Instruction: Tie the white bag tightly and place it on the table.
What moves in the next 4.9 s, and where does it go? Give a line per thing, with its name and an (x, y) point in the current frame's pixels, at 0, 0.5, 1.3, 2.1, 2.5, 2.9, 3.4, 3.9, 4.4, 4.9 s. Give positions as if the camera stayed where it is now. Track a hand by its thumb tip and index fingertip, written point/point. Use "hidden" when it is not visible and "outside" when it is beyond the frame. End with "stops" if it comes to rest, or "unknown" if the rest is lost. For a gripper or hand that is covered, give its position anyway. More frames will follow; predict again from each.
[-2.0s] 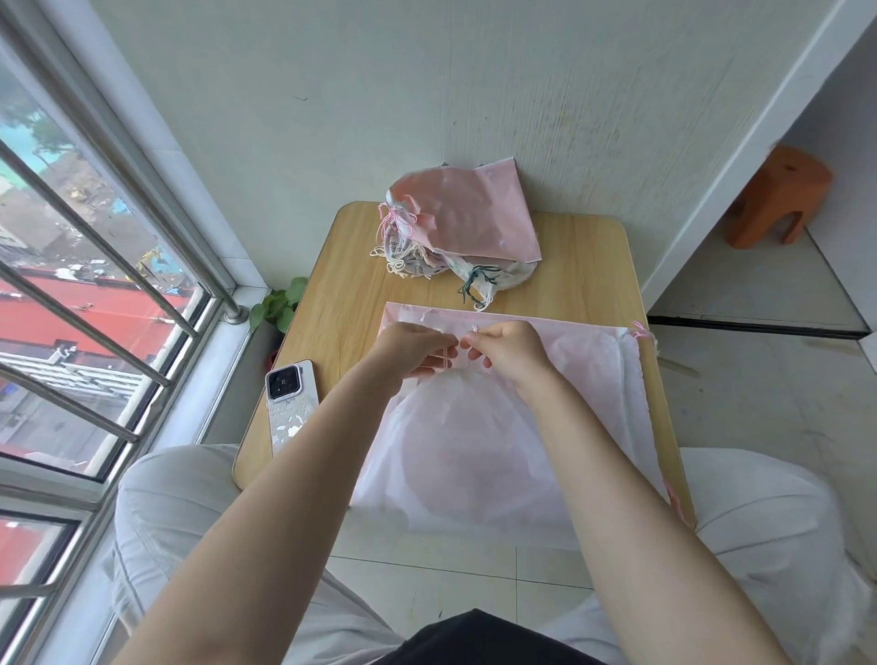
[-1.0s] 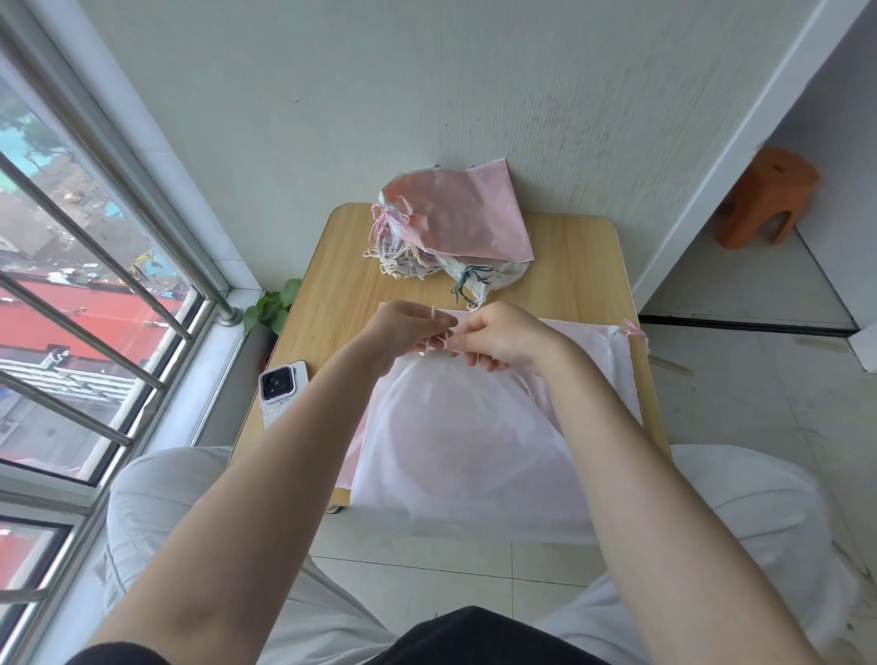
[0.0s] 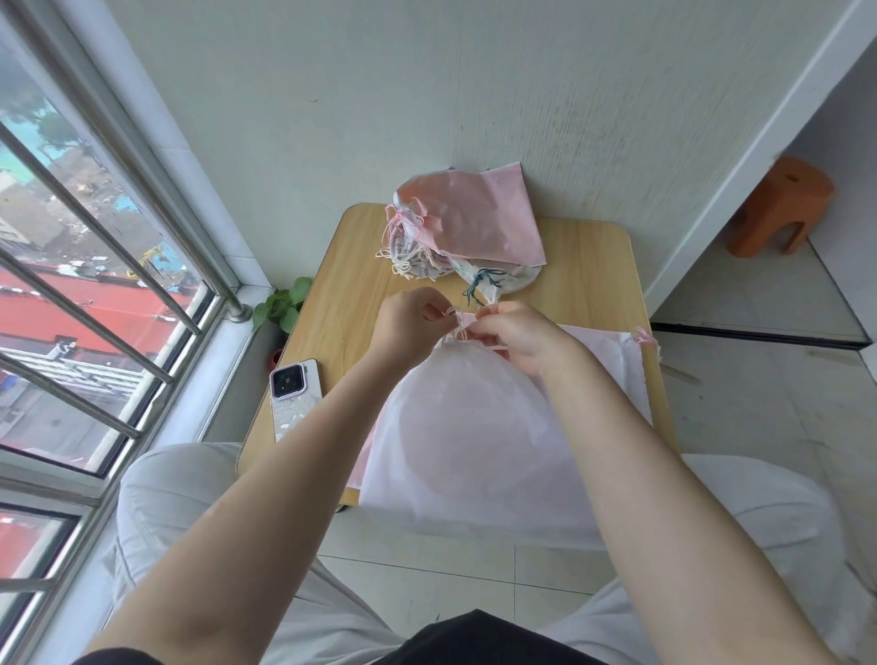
left hand: (453, 321)/(447, 317) (462, 327)/(454, 317) (456, 334)/(451, 328) (407, 322)/(416, 334) (377, 325)/(365, 300) (460, 332)/(454, 344) (449, 325)/(432, 341) (475, 312)/(464, 335) (462, 320)/(469, 336) (449, 320)/(460, 334)
right hand: (467, 331)/(473, 320) (464, 334)/(468, 313) (530, 287)/(520, 302) (476, 338)/(471, 340) (484, 333)/(476, 333) (484, 332)/(476, 333) (491, 333)/(485, 337) (466, 331)/(485, 342) (482, 273)/(481, 245) (478, 322)/(479, 318)

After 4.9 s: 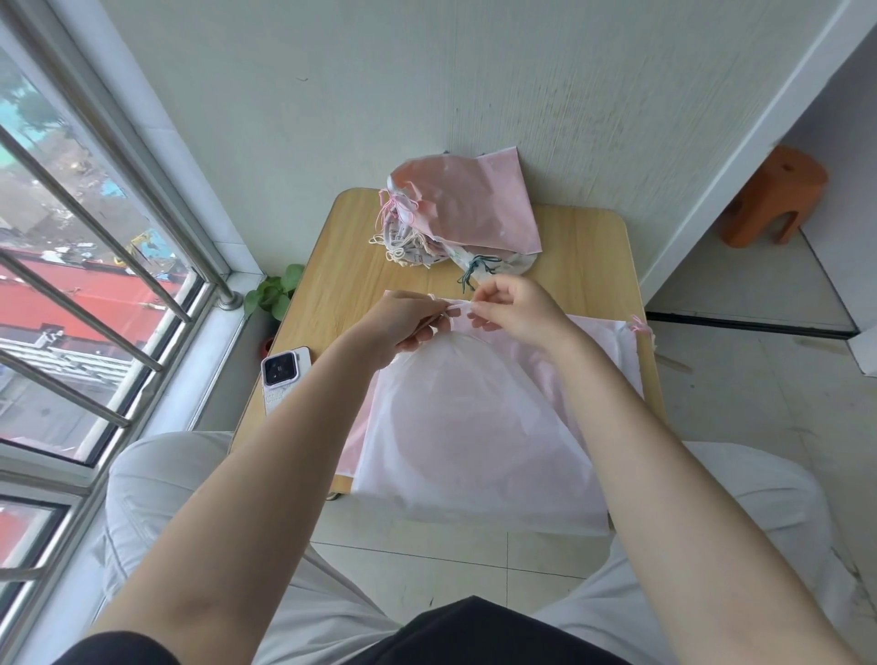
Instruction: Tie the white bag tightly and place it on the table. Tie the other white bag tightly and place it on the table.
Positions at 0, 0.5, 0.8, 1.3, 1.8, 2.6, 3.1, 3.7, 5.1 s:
translucent white drawstring bag: (466, 431) (466, 429) (469, 430) (471, 430) (469, 432) (463, 432) (474, 431) (478, 429) (464, 162)
left hand: (445, 307)/(455, 321) (457, 307)/(443, 304) (457, 311)/(445, 318) (464, 321)/(457, 320) (449, 311)/(445, 312) (448, 315)/(439, 330) (438, 311)/(413, 315) (432, 327)/(405, 339) (412, 266)/(401, 270)
right hand: (474, 309)/(474, 305) (450, 326)/(463, 305) (461, 323)/(465, 311) (468, 308)/(456, 307) (463, 318)/(464, 328) (467, 322)/(462, 317) (480, 306)/(512, 312) (491, 302)/(517, 307) (526, 313)/(525, 311)

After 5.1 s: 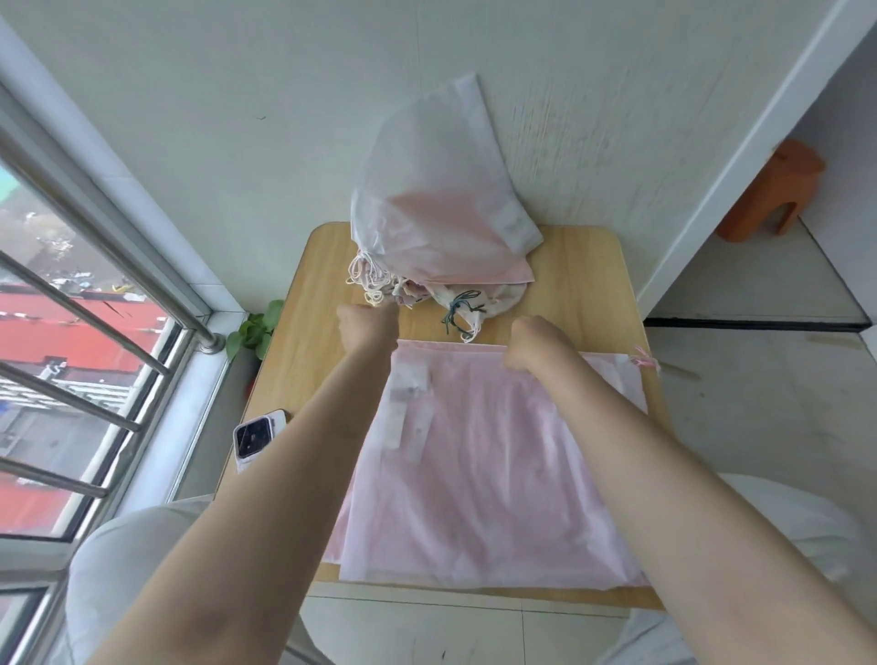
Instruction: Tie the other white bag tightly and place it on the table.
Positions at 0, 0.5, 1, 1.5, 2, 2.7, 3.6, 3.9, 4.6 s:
translucent white drawstring bag: (486, 466) (481, 472) (471, 468) (464, 492) (468, 488) (473, 482) (465, 506) stops
left hand: (390, 313)/(380, 316) (470, 353)/(468, 357) (421, 388)/(421, 383) (373, 307)/(386, 324) (384, 378)/(385, 399) (360, 387)/(363, 403) (374, 344)/(384, 347) (357, 368)/(368, 382) (399, 378)/(370, 405)
right hand: (518, 354)/(518, 349) (504, 349)/(493, 352) (536, 345)/(529, 346) (410, 362)/(404, 367) (483, 384)/(484, 372) (549, 348)/(553, 359) (516, 339)/(547, 343) (539, 361)/(537, 368) (476, 380)/(509, 379)

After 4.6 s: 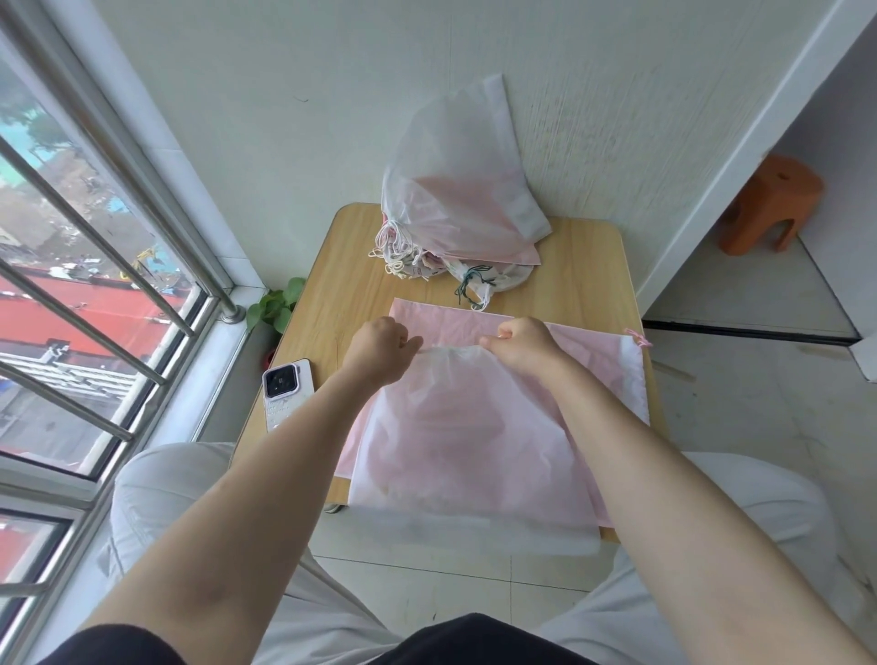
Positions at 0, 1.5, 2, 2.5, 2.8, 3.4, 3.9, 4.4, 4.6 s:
left hand: (415, 335)/(389, 353) (446, 323)/(456, 338) (462, 333)/(475, 352) (449, 327)/(461, 345) (444, 326)/(465, 346) (454, 329)/(462, 343) (456, 338)/(457, 339) (450, 346)/(453, 334) (448, 345)/(454, 334)
right hand: (484, 339)/(514, 336) (465, 309)/(480, 320) (447, 258)/(437, 231) (474, 322)/(454, 319) (471, 335)/(458, 327) (469, 336)/(470, 343) (461, 349)/(461, 352) (467, 355)/(464, 360) (463, 337)/(457, 343)

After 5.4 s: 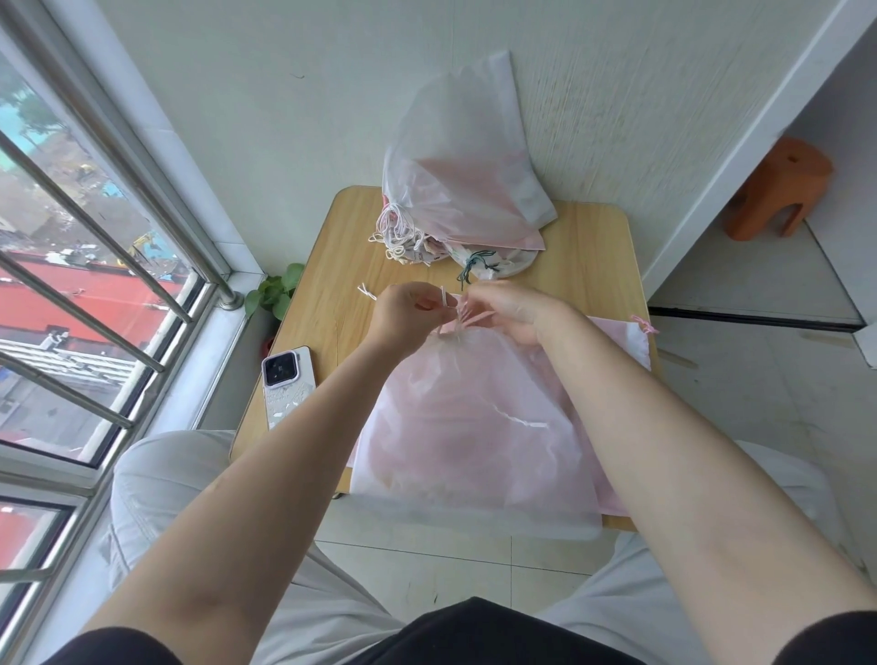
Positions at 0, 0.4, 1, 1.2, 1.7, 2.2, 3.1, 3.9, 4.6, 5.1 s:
left hand: (453, 316)/(452, 308) (447, 321)/(445, 315) (436, 325)/(436, 324) (433, 329)/(430, 332) (429, 331)/(424, 335) (410, 326)/(411, 325) (452, 318)/(442, 337) (431, 298)/(419, 339) (436, 323)/(423, 371) (450, 324)/(461, 334)
right hand: (464, 311)/(459, 312) (488, 260)/(505, 274) (475, 336)/(462, 337) (476, 334)/(464, 337) (459, 340)/(458, 335) (460, 341)/(452, 339) (460, 341)/(454, 342) (463, 345)/(458, 345) (462, 345)/(459, 344) (461, 341)/(466, 348)

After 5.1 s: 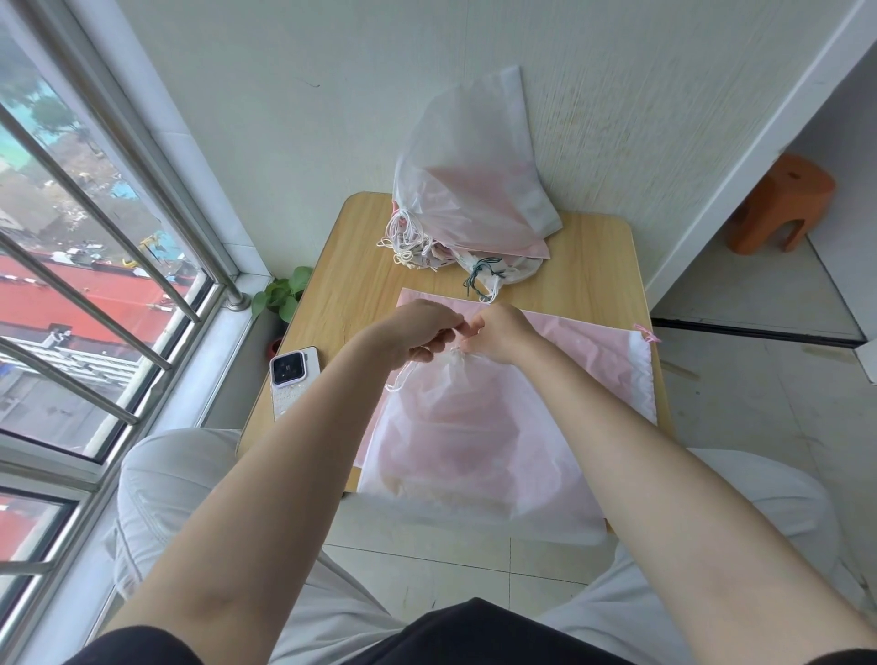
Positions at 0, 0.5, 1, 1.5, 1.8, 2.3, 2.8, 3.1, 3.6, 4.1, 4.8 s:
translucent white drawstring bag: (474, 444) (472, 441) (456, 444) (461, 443) (463, 441) (462, 444) (465, 442) (466, 443) (471, 438) (471, 436) (485, 429)
left hand: (456, 327)/(467, 337) (439, 317)/(449, 331) (463, 334)/(450, 348) (438, 320)/(434, 322) (439, 312)/(453, 325) (457, 312)/(445, 312) (452, 336)/(448, 345) (455, 345)/(455, 337) (461, 325)/(458, 325) (448, 310)/(444, 322) (424, 325)/(404, 328)
right hand: (466, 345)/(471, 351) (461, 339)/(460, 341) (443, 281)/(443, 290) (441, 329)/(445, 319) (480, 316)/(477, 318) (458, 338)/(469, 315) (461, 326)/(456, 325) (468, 325)/(465, 330) (463, 325)/(458, 328) (470, 328)/(469, 325) (507, 303)/(515, 308)

